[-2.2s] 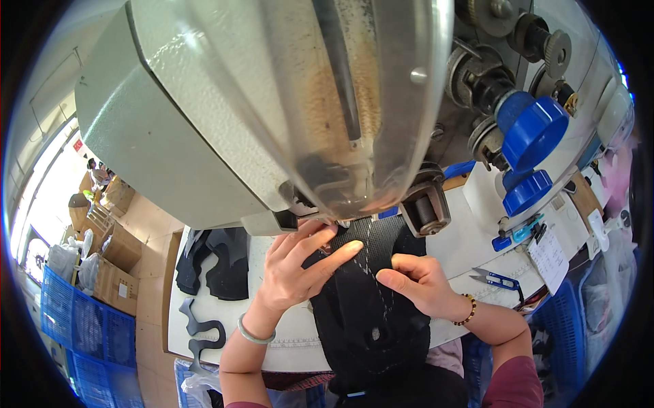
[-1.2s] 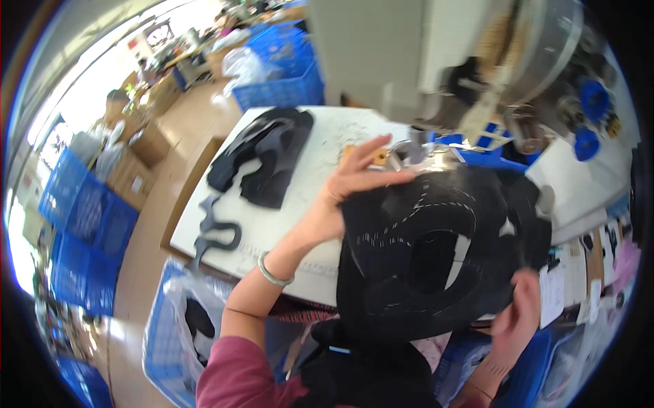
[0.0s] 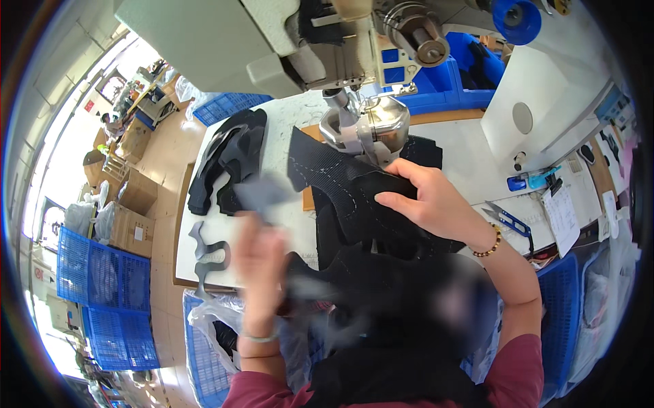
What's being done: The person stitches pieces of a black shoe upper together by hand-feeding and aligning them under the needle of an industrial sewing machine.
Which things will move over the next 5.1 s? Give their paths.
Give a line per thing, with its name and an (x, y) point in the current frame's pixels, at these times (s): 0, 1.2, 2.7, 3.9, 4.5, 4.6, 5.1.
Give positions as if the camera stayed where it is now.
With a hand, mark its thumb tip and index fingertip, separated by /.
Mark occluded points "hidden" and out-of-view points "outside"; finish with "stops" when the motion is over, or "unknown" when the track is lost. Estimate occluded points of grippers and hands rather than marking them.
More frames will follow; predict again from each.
black mesh shoe upper: (368, 194) (413, 147) (401, 145) (385, 135) (387, 132) (387, 132) (390, 137)
curved black overlay piece: (281, 250) (388, 193) (369, 181) (381, 153) (384, 153) (384, 149) (380, 142)
left hand: (262, 236)/(262, 246) (339, 181)/(326, 169) (342, 171)/(310, 137) (359, 150)/(353, 138) (360, 151)/(358, 142) (361, 150)/(355, 136) (342, 151)/(335, 131)
right hand: (379, 204)/(383, 184) (415, 208)/(417, 205) (409, 188)/(411, 180) (407, 150)/(425, 143) (407, 144)/(429, 142) (407, 138)/(428, 138) (407, 137)/(419, 130)

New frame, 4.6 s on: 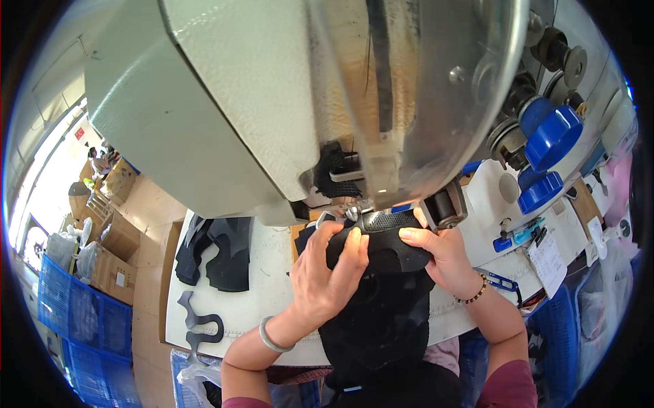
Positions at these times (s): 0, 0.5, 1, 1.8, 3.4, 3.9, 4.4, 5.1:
black mesh shoe upper: (382, 224) (385, 229) (407, 248) (400, 268) (386, 282) (390, 281) (385, 278) (382, 287)
curved black overlay piece: (381, 245) (376, 239) (375, 266) (364, 260) (364, 264) (369, 267) (366, 260) (372, 258)
left hand: (357, 241)/(353, 233) (339, 243)/(333, 227) (346, 263)/(362, 239) (400, 294)/(393, 292) (327, 259)/(331, 282) (327, 252)/(333, 281) (322, 238)/(329, 268) (320, 221)/(323, 251)
right hand: (402, 229)/(421, 226) (402, 228)/(412, 218) (378, 336)/(374, 310) (426, 272)/(423, 254) (415, 283)/(408, 271) (418, 289)/(412, 276) (413, 282)/(405, 265) (404, 265)/(397, 239)

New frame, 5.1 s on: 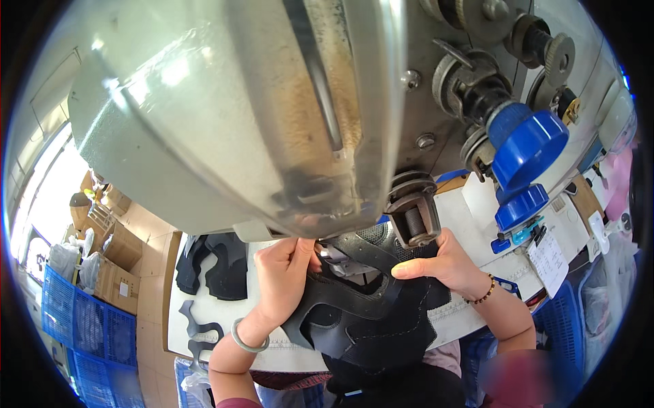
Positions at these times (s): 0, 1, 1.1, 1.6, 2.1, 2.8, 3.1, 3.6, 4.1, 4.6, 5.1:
black mesh shoe upper: (373, 296) (367, 264) (366, 264) (359, 265) (359, 264) (365, 258) (362, 260) (365, 260) (366, 256) (369, 250) (356, 259)
curved black overlay piece: (363, 267) (328, 263) (327, 263) (321, 270) (324, 282) (326, 283) (340, 292) (331, 285) (328, 287) (330, 285) (309, 287)
left hand: (310, 231)/(315, 260) (341, 283)/(334, 242) (335, 280)/(332, 243) (319, 268)/(335, 247) (323, 258)/(330, 241) (329, 262)/(334, 237) (330, 270)/(337, 244) (323, 271)/(333, 250) (320, 275)/(334, 250) (332, 265)/(340, 239) (305, 265)/(325, 248)
right hand: (393, 274)/(387, 248) (347, 268)/(343, 254) (348, 266)/(342, 253) (347, 257)/(341, 250) (344, 279)/(344, 296) (366, 259)/(365, 278) (379, 245)/(379, 263) (351, 297)/(346, 287) (348, 279)/(340, 282) (359, 269)/(354, 282) (342, 282)/(343, 309)

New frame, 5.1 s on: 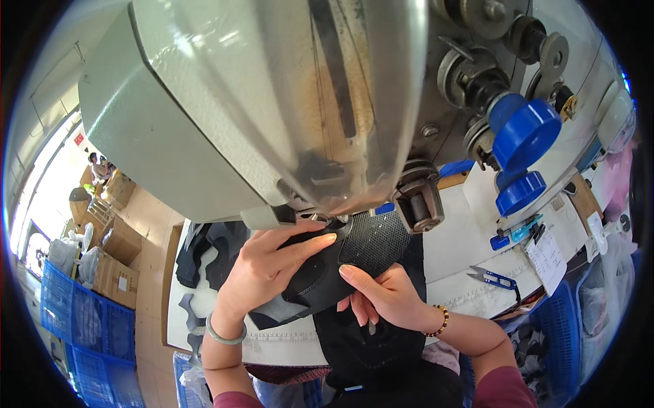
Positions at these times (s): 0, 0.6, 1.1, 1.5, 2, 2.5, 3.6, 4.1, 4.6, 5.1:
curved black overlay piece: (312, 277) (325, 278) (348, 278) (383, 262) (373, 276) (381, 278) (368, 261) (368, 268) (361, 267) (346, 264)
left hand: (307, 255)/(328, 238) (308, 255)/(332, 234) (325, 261)/(338, 231) (352, 256)/(348, 233) (334, 268)/(345, 244) (341, 285)/(352, 277) (323, 258)/(341, 249) (341, 261)/(345, 248) (327, 256)/(330, 242) (301, 242)/(298, 233)
right hand: (345, 272)/(345, 300) (337, 288)/(340, 318) (362, 264)/(355, 282) (385, 235)/(368, 234) (394, 223)/(396, 246) (411, 239)/(423, 251) (403, 221)/(402, 218) (402, 226)/(395, 234) (391, 243)/(398, 253) (383, 236)/(382, 238)

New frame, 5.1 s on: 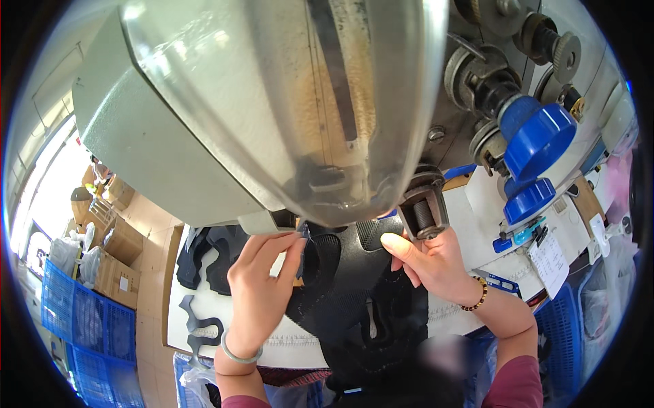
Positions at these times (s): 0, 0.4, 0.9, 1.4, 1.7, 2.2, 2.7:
black mesh shoe upper: (347, 260) (342, 242) (337, 242) (334, 239) (342, 234) (362, 232) (374, 227)
curved black overlay piece: (347, 270) (316, 266) (312, 252) (314, 245) (327, 239) (360, 235) (380, 230)
left hand: (301, 247)/(298, 238) (350, 274)/(365, 253) (364, 248)/(360, 235) (357, 251)/(359, 237) (354, 249)/(353, 235) (345, 246)/(346, 236) (345, 241)/(329, 223)
right hand: (386, 242)/(384, 244) (380, 232)/(383, 236) (410, 214)/(415, 193) (407, 219)/(408, 197) (411, 223)/(408, 202) (418, 253)/(407, 246) (408, 255)/(398, 238)

